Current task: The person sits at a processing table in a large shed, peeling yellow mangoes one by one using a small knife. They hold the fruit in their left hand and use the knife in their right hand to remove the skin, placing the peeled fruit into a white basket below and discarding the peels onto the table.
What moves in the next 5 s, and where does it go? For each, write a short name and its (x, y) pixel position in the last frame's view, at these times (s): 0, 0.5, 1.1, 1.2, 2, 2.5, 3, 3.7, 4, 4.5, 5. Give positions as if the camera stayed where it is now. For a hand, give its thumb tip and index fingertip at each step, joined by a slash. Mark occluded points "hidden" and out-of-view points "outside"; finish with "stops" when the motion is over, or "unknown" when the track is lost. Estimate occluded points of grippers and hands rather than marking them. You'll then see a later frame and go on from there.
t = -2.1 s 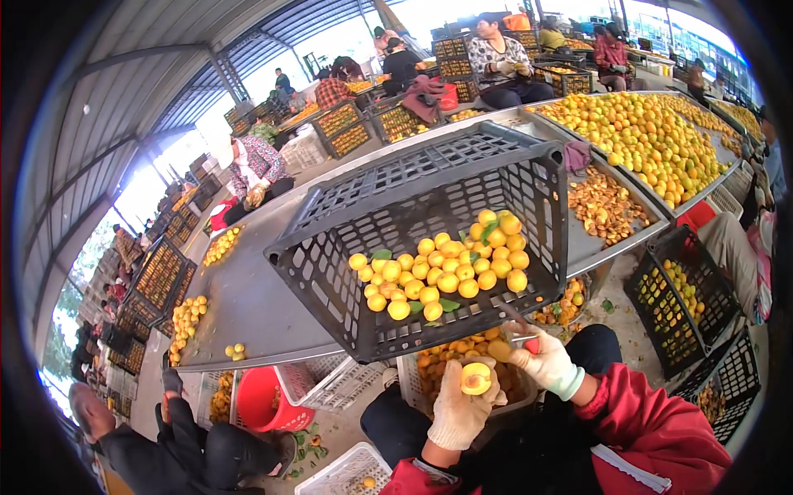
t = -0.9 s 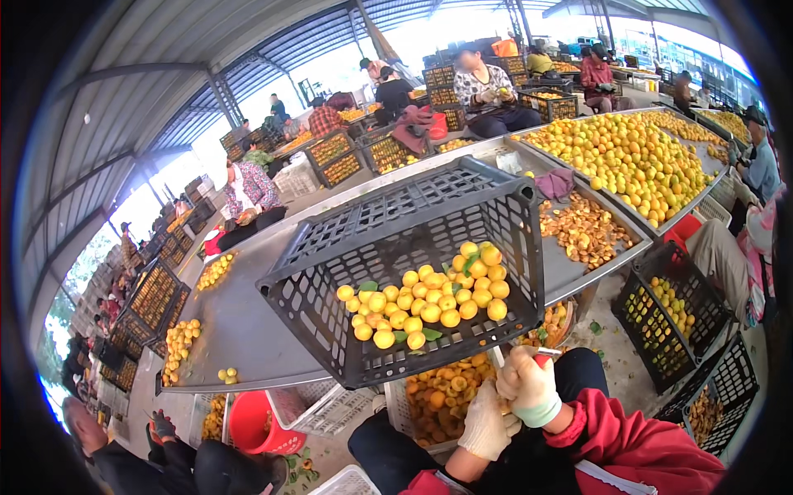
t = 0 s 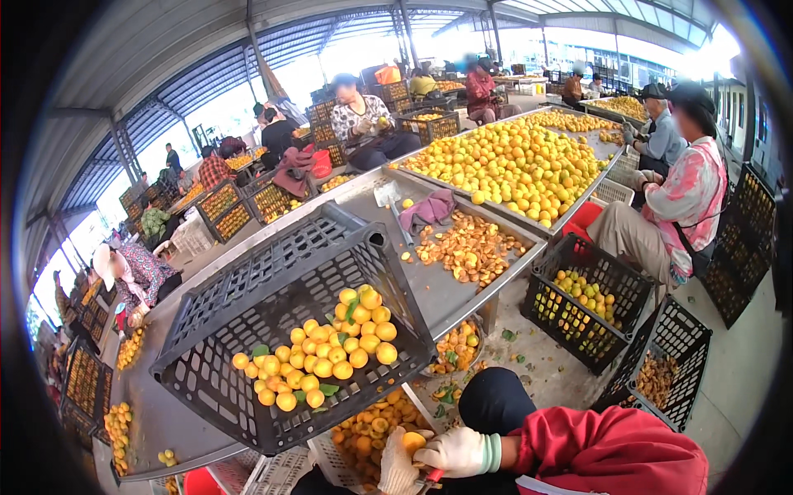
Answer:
small red-handled knife: (430, 479) (659, 361) (508, 405) (510, 406) (498, 412) (493, 416) (500, 397) (412, 416) (409, 426) (431, 437) (446, 440)
yellow-orange fruit: hidden hidden hidden hidden hidden hidden hidden (382, 426) (393, 435) (414, 450) (390, 448)
left hand: (402, 433)/(424, 433) (364, 420)/(353, 414) (316, 337)/(302, 329) (316, 330)/(303, 325) (377, 313)/(368, 287) (370, 319)/(370, 306) (371, 318)/(364, 300) (405, 442)/(384, 408) (411, 445)/(389, 412) (432, 461)/(416, 435) (405, 466)/(389, 428)
right hand: (428, 468)/(426, 459) (658, 363)/(659, 354) (507, 403)/(508, 393) (510, 406)/(511, 396) (499, 411)/(499, 404) (496, 414)/(495, 405) (504, 400)/(497, 392) (412, 431)/(409, 413) (415, 431)/(415, 417) (430, 453)/(427, 440) (442, 456)/(444, 440)

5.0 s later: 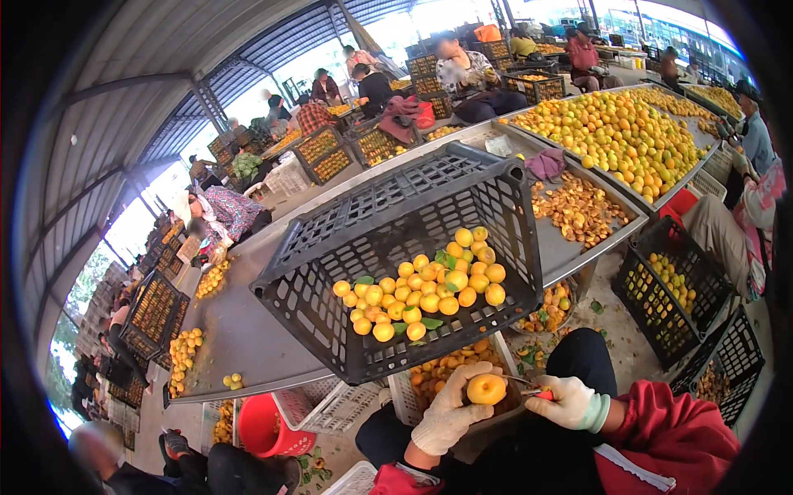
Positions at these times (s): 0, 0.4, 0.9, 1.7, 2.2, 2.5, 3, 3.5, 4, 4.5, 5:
small red-handled knife: (535, 391) (524, 393) (532, 379) (524, 394) (520, 386) (521, 392) (522, 382) (522, 390) (530, 378) (542, 384) (523, 355)
yellow-orange fruit: (486, 389) (490, 382) (478, 380) (479, 376) (483, 372) (493, 372) (487, 369) (496, 370) (513, 387) (519, 384) (500, 389)
left hand: (496, 409)/(489, 368) (505, 394)/(497, 364) (491, 392)/(479, 359) (500, 389)/(474, 363) (487, 372)/(491, 363) (467, 365)/(508, 359) (502, 372)/(491, 357) (467, 359)/(515, 353) (504, 383)/(518, 378) (507, 375)/(514, 362) (482, 370)/(508, 368)
right hand: (528, 406)/(533, 391) (513, 409)/(516, 400) (522, 391)/(526, 379) (518, 407)/(530, 397) (521, 398)/(534, 390) (518, 397)/(528, 387) (520, 392)/(533, 383) (519, 397)/(528, 385) (517, 411)/(511, 360) (519, 399)/(514, 373) (524, 360)/(508, 386)

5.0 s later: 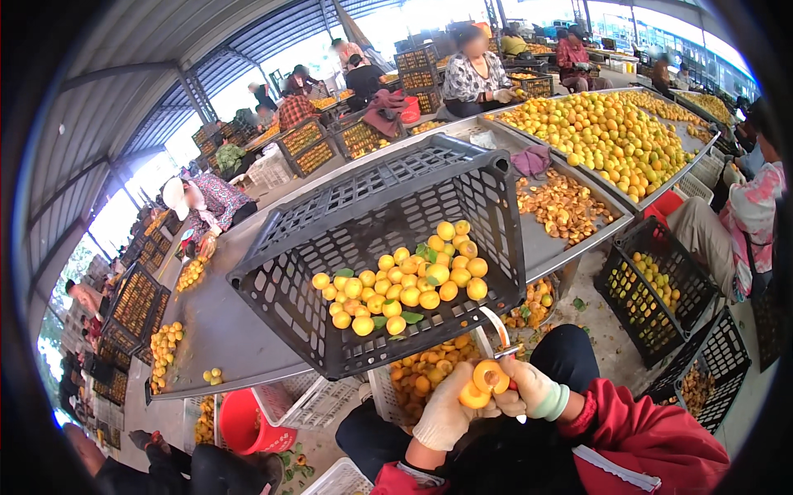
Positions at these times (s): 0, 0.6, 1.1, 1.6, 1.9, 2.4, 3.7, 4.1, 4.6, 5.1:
small red-handled knife: (506, 350) (568, 322) (559, 343) (564, 321) (563, 326) (560, 332) (499, 394) (505, 384) (692, 346) (586, 344)
yellow-orange fruit: (482, 385) (499, 383) (498, 378) (503, 389) (502, 390) (500, 391) (492, 417) (504, 414) (462, 373) hidden
left hand: (464, 366)/(490, 364) (494, 378)/(502, 367) (496, 380)/(492, 366) (505, 397)/(500, 378) (511, 388)/(505, 385) (484, 372)/(503, 377) (497, 397)/(510, 396) (504, 392)/(516, 393) (468, 377)/(459, 359) (436, 325)/(415, 311)
right hand: (506, 356)/(491, 382) (537, 318)/(542, 341) (521, 336)/(526, 349) (537, 314)/(537, 346) (537, 314)/(535, 352) (533, 319)/(530, 352) (509, 401)/(489, 380) (501, 394)/(500, 374) (691, 345)/(697, 334) (573, 349)/(578, 342)

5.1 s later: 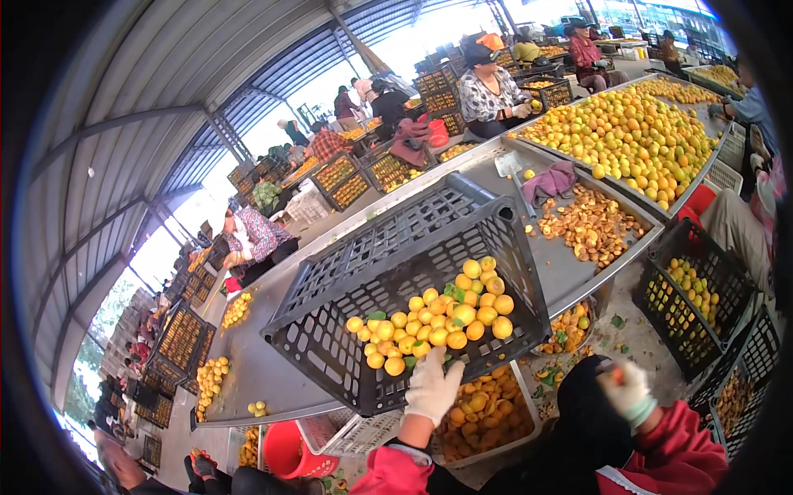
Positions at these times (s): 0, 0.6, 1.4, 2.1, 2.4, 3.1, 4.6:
small red-handled knife: (615, 374) (551, 422) (553, 391) (550, 385) (516, 394) (524, 413) (527, 424)
yellow-orange fruit: hidden hidden hidden (486, 361) (493, 398) (501, 422) (481, 424)
left hand: (461, 366)/(442, 352) (468, 336)/(451, 318) (429, 344)/(413, 325) (485, 371)/(487, 349) (504, 410)/(502, 382) (514, 428)/(502, 407) (489, 433)/(493, 405)
right hand: (601, 380)/(606, 372) (548, 432)/(554, 425) (546, 405)/(553, 404) (546, 398)/(552, 394) (518, 406)/(521, 393) (512, 428)/(515, 417) (520, 433)/(515, 426)

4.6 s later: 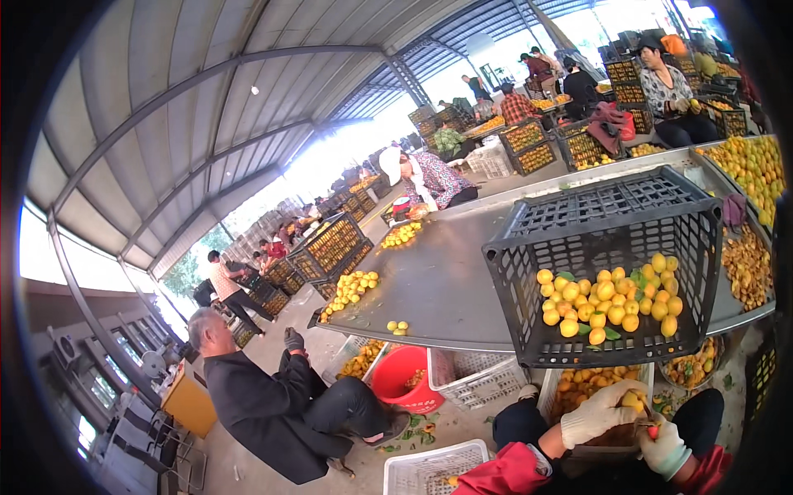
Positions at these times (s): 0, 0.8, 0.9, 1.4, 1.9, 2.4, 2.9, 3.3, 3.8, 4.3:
small red-handled knife: (652, 424) (659, 421) (658, 417) (666, 412) (664, 418) (653, 426) (665, 413) (678, 406) (692, 392) (700, 392)
yellow-orange fruit: (633, 402) (642, 399) (639, 396) (645, 388) (652, 391) (650, 397) (655, 412) (664, 404) (677, 393) (635, 388)
left hand: (638, 411)/(648, 388) (644, 405)/(653, 383) (643, 404)/(650, 383) (643, 393)/(654, 386) (647, 390)/(662, 387) (637, 387)/(662, 392) (657, 407)/(664, 393) (670, 388)/(679, 365) (670, 403)/(671, 365) (622, 370)/(643, 367)
right hand: (644, 431)/(642, 423) (658, 430)/(660, 419) (658, 427)/(662, 417) (664, 422)/(671, 409) (657, 428)/(661, 415) (647, 430)/(655, 420) (648, 426)/(657, 395) (667, 410)/(669, 389) (681, 395)/(680, 386) (685, 398)/(678, 384)

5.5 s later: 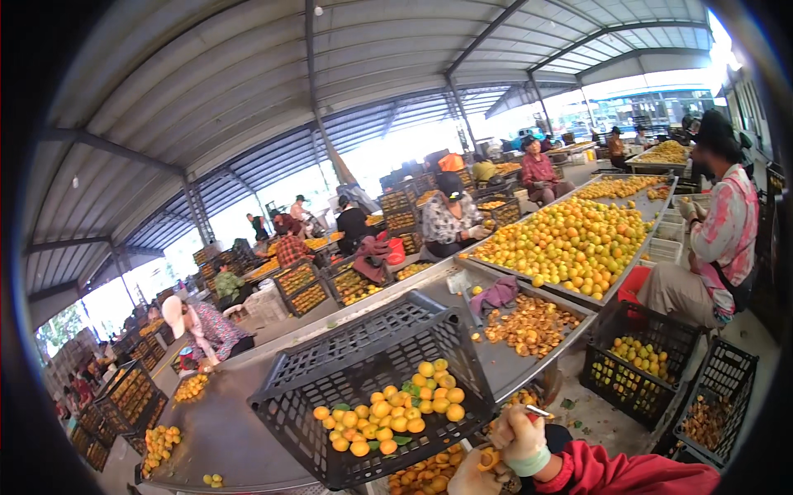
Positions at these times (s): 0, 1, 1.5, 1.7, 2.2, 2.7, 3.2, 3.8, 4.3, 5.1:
small red-handled knife: (537, 412) (541, 420) (501, 439) (507, 433) (482, 483) (551, 480) (673, 409) (509, 481) hidden hidden
yellow-orange fruit: (488, 459) hidden hidden hidden hidden (521, 475) hidden hidden hidden hidden
left hand: (471, 454)/(488, 450) (496, 454)/(499, 445) (463, 449)/(486, 435) (463, 452)/(481, 440) (480, 471)/(490, 469) (525, 474)/(528, 470) (433, 455)/(420, 448) (437, 398)/(433, 392) stops
right hand: (514, 408)/(514, 430) (507, 415)/(506, 423) (472, 444)/(475, 446) (476, 437)/(474, 449) (491, 484)/(493, 476) (545, 485)/(541, 474) (676, 410)/(680, 401) (512, 480)/(512, 474) (524, 467)/(523, 462) (526, 469)/(522, 463)

